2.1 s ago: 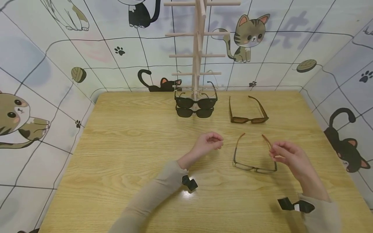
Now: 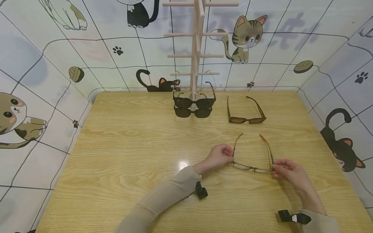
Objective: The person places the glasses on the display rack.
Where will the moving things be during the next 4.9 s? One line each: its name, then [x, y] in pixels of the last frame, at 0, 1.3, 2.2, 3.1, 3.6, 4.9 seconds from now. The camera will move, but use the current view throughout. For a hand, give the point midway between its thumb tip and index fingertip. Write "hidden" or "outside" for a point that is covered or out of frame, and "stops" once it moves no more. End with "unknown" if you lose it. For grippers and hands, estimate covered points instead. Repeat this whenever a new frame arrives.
clear-lens eyeglasses with grey frame and orange tips: [253, 168] [254, 153] [254, 138] [248, 117] [236, 107] [200, 80]
left hand: [236, 157] [235, 141] [231, 126] [222, 104] [209, 96] [173, 72]
right hand: [275, 165] [280, 150] [282, 131] [279, 108] [266, 94] [228, 69]

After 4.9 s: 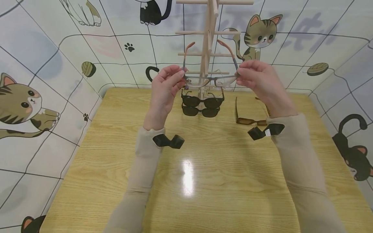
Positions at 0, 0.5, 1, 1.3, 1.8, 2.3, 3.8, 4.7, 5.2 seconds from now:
clear-lens eyeglasses with grey frame and orange tips: [210, 79] [206, 71] stops
left hand: [183, 70] [180, 63] [180, 63] [180, 64] [178, 68] [186, 81] [224, 109] [238, 118] [240, 118]
right hand: [240, 69] [235, 63] [234, 64] [234, 64] [237, 68] [245, 80] [270, 106] [280, 114] [281, 115]

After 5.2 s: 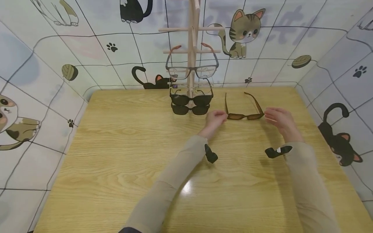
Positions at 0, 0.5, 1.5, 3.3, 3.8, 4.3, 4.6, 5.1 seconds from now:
brown tortoiseshell sunglasses: [245, 116] [245, 117] [245, 117] [264, 110] [270, 106] [274, 99] [271, 95] [261, 86]
left hand: [229, 114] [228, 113] [230, 113] [242, 100] [244, 92] [244, 85] [239, 80] [227, 72]

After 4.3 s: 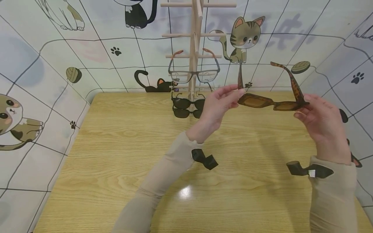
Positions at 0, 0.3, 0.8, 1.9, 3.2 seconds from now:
brown tortoiseshell sunglasses: [274, 103] [270, 99] [261, 90] [217, 64] [197, 48]
left hand: [245, 89] [239, 84] [228, 76] [180, 52] [165, 41]
right hand: [305, 98] [301, 93] [294, 82] [247, 54] [227, 40]

